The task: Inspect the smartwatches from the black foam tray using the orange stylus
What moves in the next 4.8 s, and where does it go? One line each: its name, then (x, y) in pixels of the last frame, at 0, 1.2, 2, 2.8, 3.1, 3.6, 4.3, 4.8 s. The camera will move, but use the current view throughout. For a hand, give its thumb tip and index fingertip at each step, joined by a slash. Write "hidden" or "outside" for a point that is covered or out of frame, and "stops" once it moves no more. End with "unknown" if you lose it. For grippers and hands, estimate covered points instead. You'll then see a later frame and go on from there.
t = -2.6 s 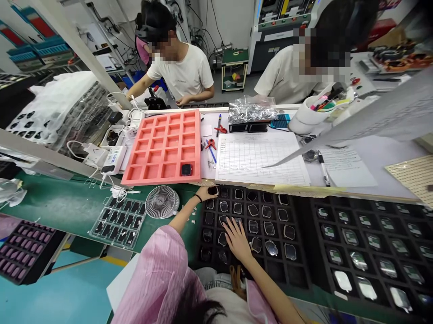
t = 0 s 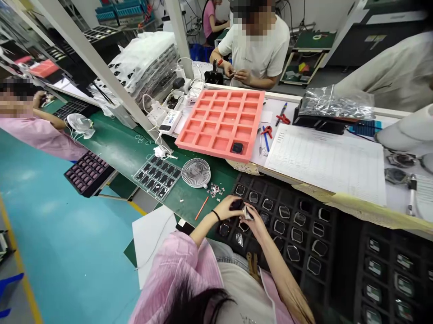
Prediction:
stack of smartwatches (pink, white, yellow, black): (241, 208) (259, 203) (261, 206) (260, 210) (263, 208) (269, 204) stops
left hand: (238, 211)/(240, 200) (250, 196)/(249, 196) (254, 196)/(255, 197) (221, 199)/(222, 199) (223, 199)/(222, 200) (259, 193)/(260, 190) (265, 193)/(266, 191) (266, 197)/(267, 194)
right hand: (247, 207)/(245, 203) (265, 199)/(261, 192) (268, 204)/(266, 195) (266, 204)/(261, 200) (271, 203)/(264, 197) (281, 203)/(277, 194) (275, 206)/(276, 195) (272, 207)/(275, 197)

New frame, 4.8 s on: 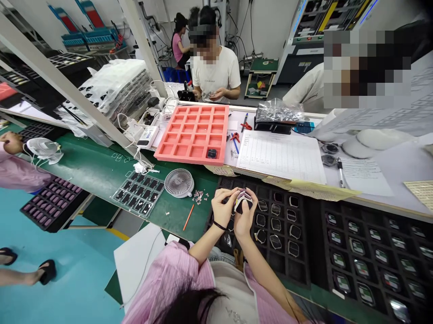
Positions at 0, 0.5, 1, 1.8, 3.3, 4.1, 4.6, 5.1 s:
stack of smartwatches (pink, white, yellow, black): (243, 201) (240, 202) (243, 205) (244, 211) (232, 239) (242, 218) (240, 221) (238, 224)
left hand: (238, 192)/(239, 190) (230, 202)/(238, 196) (213, 198)/(212, 195) (238, 210)/(241, 210) (226, 232)/(225, 223) (222, 195)/(221, 194) (240, 219)/(242, 221) (240, 222)/(241, 223)
right hand: (244, 200)/(246, 192) (242, 200)/(244, 193) (246, 199)/(243, 196) (242, 199)/(241, 207) (230, 230)/(225, 229) (243, 207)/(233, 205) (239, 208)/(233, 214) (238, 212)/(230, 218)

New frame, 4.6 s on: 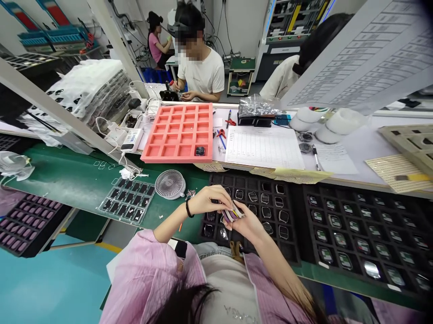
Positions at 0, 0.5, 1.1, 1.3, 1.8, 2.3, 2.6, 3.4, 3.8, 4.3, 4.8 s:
stack of smartwatches (pink, white, yellow, black): (232, 212) (231, 216) (231, 215) (237, 206) (238, 205) (240, 211) (235, 211) (238, 217) stops
left hand: (232, 211)/(234, 212) (232, 213)/(233, 215) (233, 215)/(232, 204) (238, 217)/(246, 197) (244, 214)/(247, 194) (246, 223)/(251, 201) (240, 224)/(241, 202) (222, 208)/(222, 205) (223, 215)/(220, 212) (218, 216)/(218, 213) (218, 217)/(218, 213)
right hand: (231, 201)/(226, 207) (230, 204)/(223, 211) (231, 205)/(225, 209) (234, 201)/(235, 191) (239, 205)/(236, 193) (237, 214)/(237, 207) (239, 211)/(236, 207) (235, 215)/(233, 214) stops

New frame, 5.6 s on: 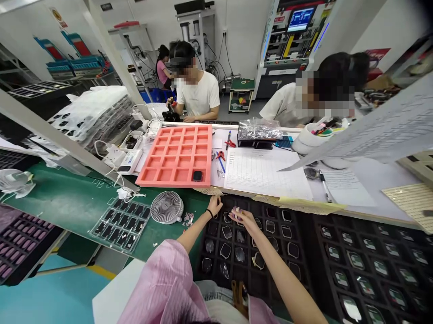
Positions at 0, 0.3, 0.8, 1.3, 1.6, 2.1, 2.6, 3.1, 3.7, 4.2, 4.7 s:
stack of smartwatches (pink, white, yellow, black): (236, 212) (235, 205) (243, 206) (246, 205) (246, 205) hidden hidden hidden hidden hidden hidden
stack of smartwatches (purple, white, black): hidden hidden hidden hidden hidden hidden (282, 211) (291, 216) (289, 228) (274, 222) (264, 246)
left hand: (224, 200)/(222, 199) (225, 202)/(226, 198) (246, 211)/(248, 201) (234, 209)/(237, 199) (230, 204)/(235, 199) (269, 212)/(273, 210) (281, 216)/(285, 207) (291, 220)/(297, 213) (292, 232)/(290, 226) (278, 229)/(277, 223) (260, 253)/(269, 238)
right hand: (233, 211)/(233, 212) (232, 204)/(233, 205) (246, 200)/(242, 203) (253, 202)/(251, 200) (242, 219)/(240, 208) (242, 220)/(240, 209) (274, 268)/(272, 253) (275, 267)/(273, 254) (276, 268)/(272, 256) (276, 267)/(272, 258) (255, 243)/(257, 231)

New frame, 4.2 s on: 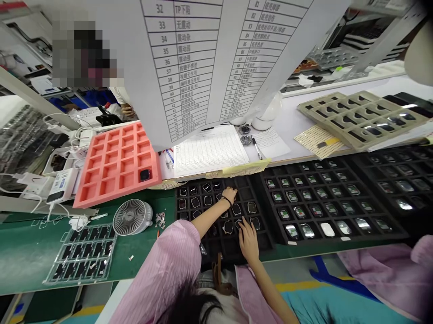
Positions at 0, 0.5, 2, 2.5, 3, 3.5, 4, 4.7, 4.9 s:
stack of smartwatches (purple, white, black): (233, 193) (224, 218) (195, 222) (194, 226) (189, 231) (195, 226) (194, 227) (187, 221) (186, 221)
left hand: (237, 198)/(236, 193) (222, 225)/(227, 209) (186, 220)/(187, 220) (183, 222)/(188, 227) (179, 223)/(179, 222) (166, 223)/(164, 222) (166, 226)/(163, 225) (177, 217)/(180, 214) (178, 214)/(181, 213)
right hand: (240, 230)/(237, 224) (217, 218)/(218, 208) (196, 219)/(192, 207) (193, 223)/(189, 210) (190, 224)/(186, 217) (196, 219)/(190, 213) (195, 219)/(189, 214) (191, 215)/(187, 206) (187, 217)/(186, 205)

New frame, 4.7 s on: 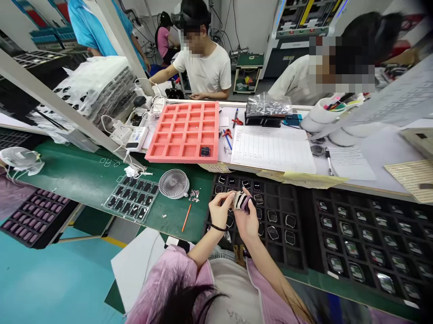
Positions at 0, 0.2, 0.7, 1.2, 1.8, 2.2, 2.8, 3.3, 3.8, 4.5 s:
left hand: (233, 195)/(234, 194) (235, 193)/(236, 193) (237, 198)/(242, 194) (211, 202)/(214, 197) (204, 199)/(203, 199) (236, 194)/(237, 191) (237, 196)/(238, 196) (234, 204)/(238, 197) (235, 203)/(240, 196) (205, 201)/(206, 197)

